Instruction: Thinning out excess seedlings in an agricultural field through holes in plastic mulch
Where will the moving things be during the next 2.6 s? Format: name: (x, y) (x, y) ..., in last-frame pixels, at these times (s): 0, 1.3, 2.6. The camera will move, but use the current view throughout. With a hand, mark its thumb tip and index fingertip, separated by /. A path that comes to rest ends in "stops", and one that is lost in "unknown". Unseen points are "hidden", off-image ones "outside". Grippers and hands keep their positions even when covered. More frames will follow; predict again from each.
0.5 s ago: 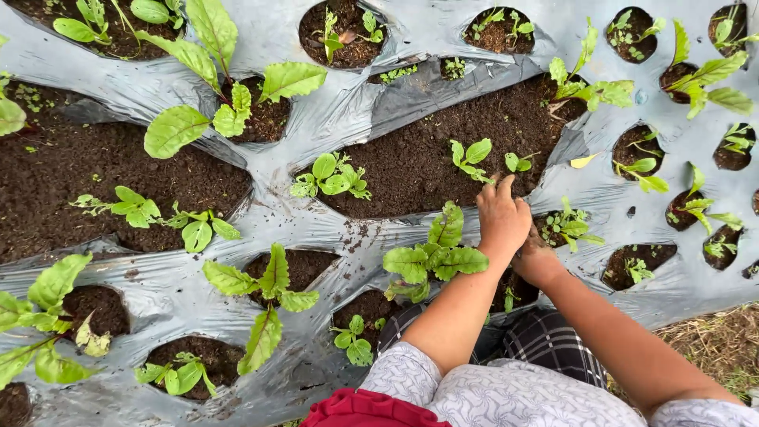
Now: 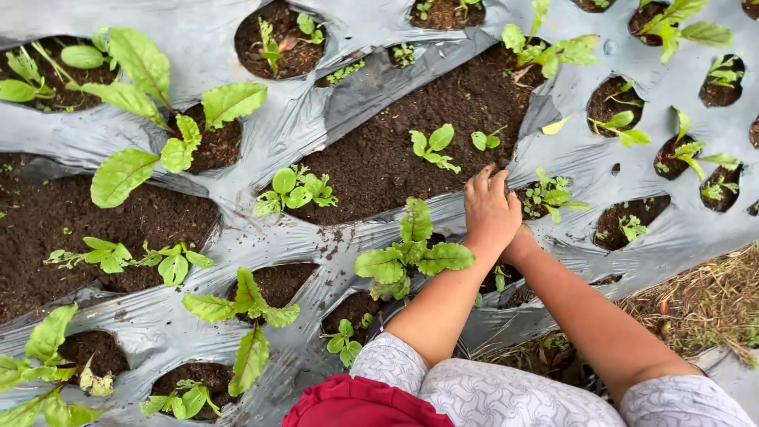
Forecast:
small green seedling: (632, 227) (632, 227) (609, 231)
left hand: (511, 197)/(505, 172) (542, 285)/(531, 234) (575, 251)/(585, 232)
right hand: (473, 228)/(475, 205) (590, 196)/(586, 192) (573, 197)/(560, 189)

